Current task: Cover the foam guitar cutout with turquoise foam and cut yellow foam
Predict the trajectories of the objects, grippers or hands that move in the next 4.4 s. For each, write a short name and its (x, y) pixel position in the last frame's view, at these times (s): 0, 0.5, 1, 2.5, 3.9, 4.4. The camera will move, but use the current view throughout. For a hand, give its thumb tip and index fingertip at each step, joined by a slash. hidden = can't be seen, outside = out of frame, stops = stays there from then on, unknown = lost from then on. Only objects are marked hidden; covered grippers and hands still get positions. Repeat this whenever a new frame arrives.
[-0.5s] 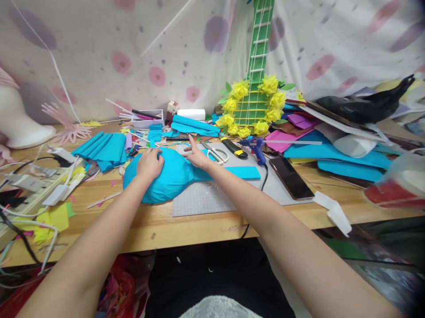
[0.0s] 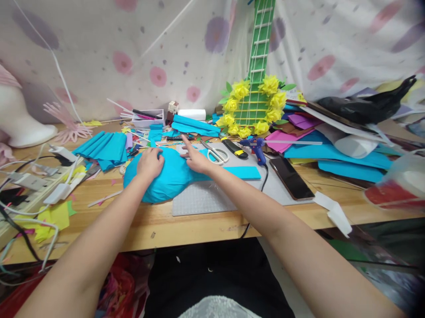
blue hot glue gun: (256, 146) (256, 146) (256, 146) (253, 137) (230, 134) (224, 142)
left hand: (160, 155)/(162, 151) (160, 155)/(162, 151) (186, 163)/(190, 159) (190, 160)/(196, 156) unknown
right hand: (188, 162)/(181, 136) (207, 154)/(208, 152) (235, 162)/(235, 157) (248, 134)/(246, 143) (226, 131)/(224, 141) (222, 137)/(221, 143)

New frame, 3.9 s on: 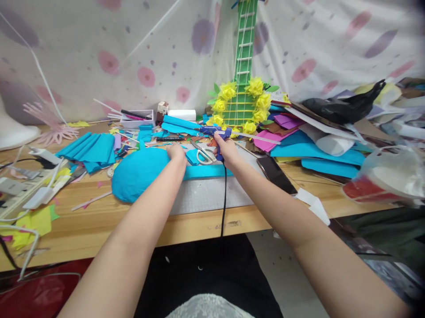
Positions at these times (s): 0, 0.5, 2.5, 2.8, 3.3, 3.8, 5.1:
turquoise foam guitar cutout: (153, 171) (153, 171) (153, 171) (153, 171) (162, 175) stops
blue hot glue gun: (217, 135) (211, 143) (222, 141) (217, 146) (211, 148) (211, 148) (241, 117)
right hand: (213, 132)/(212, 141) (210, 138)/(209, 144) (218, 140)/(219, 147) (211, 148)/(214, 151) (206, 153)/(209, 154) (204, 155)/(209, 155) (231, 119)/(229, 124)

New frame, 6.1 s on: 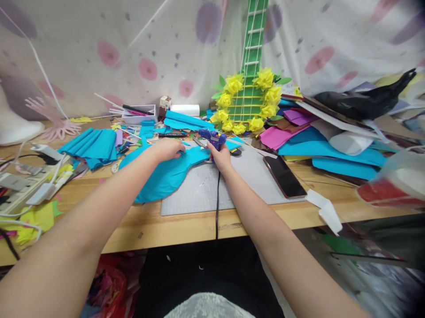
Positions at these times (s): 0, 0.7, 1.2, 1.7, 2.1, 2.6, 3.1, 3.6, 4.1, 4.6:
blue hot glue gun: (214, 140) (214, 140) (199, 148) (196, 147) (195, 145) (199, 146) (202, 146) (204, 146) (200, 146) (199, 145)
left hand: (178, 155)/(184, 153) (181, 150)/(183, 151) (182, 150)/(182, 151) (181, 149)/(182, 151) (179, 147)/(181, 149) stops
right hand: (207, 143)/(209, 145) (207, 141)/(208, 144) (194, 154)/(198, 150) (191, 153)/(195, 147) (190, 152)/(194, 148) (194, 153)/(198, 150) (197, 154)/(201, 151) (198, 153)/(204, 156) (195, 153)/(199, 150) (194, 152)/(198, 152)

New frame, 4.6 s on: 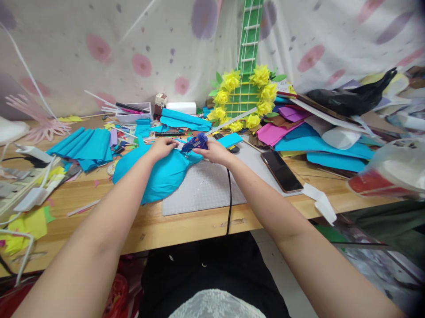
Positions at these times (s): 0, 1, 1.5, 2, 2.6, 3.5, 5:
blue hot glue gun: (197, 143) (201, 148) (199, 150) (227, 141) stops
left hand: (176, 145)/(179, 145) (163, 151)/(174, 136) (165, 152)/(179, 138) (173, 156)/(185, 142) (178, 159)/(189, 148) (180, 157)/(191, 150) (177, 152)/(178, 152)
right hand: (193, 150)/(197, 150) (195, 154)/(198, 154) (195, 158)/(201, 155) (223, 137)/(221, 145) (221, 139)/(220, 147) stops

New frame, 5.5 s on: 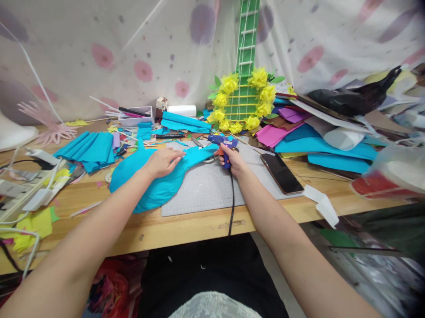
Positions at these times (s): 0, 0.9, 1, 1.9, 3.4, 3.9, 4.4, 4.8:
turquoise foam guitar cutout: (163, 179) (163, 179) (162, 179) (158, 172) (167, 181) stops
blue hot glue gun: (224, 144) (224, 144) (225, 144) (226, 143) (211, 139) (185, 141) (183, 143) (181, 143)
left hand: (180, 158)/(187, 155) (183, 165)/(180, 145) (189, 171)/(188, 149) (186, 169)/(193, 150) (162, 146)/(162, 149) (156, 154)/(156, 148) (160, 157)/(157, 151) (160, 157)/(158, 152)
right hand: (219, 142)/(218, 151) (219, 142)/(218, 151) (219, 142)/(218, 151) (221, 141)/(220, 149) (202, 141)/(206, 150) (177, 149)/(188, 154) (177, 153)/(187, 154) (176, 152)/(185, 152)

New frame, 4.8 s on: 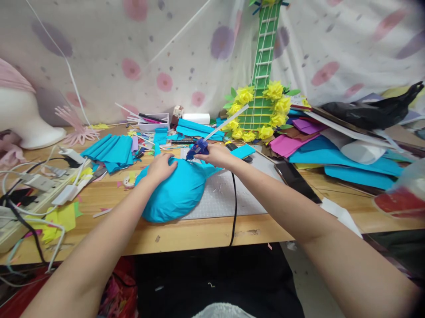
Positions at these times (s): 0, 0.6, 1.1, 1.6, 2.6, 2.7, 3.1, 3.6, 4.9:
blue hot glue gun: (199, 148) (195, 147) (199, 148) (215, 152) (227, 148) stops
left hand: (176, 161)/(174, 156) (176, 161)/(174, 157) (176, 161)/(174, 156) (174, 152)/(179, 148) (149, 127)/(151, 122) (174, 147)/(179, 143) (181, 165)/(190, 156) (176, 157)/(178, 144) (179, 165)/(186, 155)
right hand: (193, 157)/(201, 157) (189, 155)/(199, 158) (194, 156)/(202, 159) (210, 148)/(212, 159) (226, 143)/(222, 152) (227, 143)/(223, 152) (225, 145)/(222, 154) stops

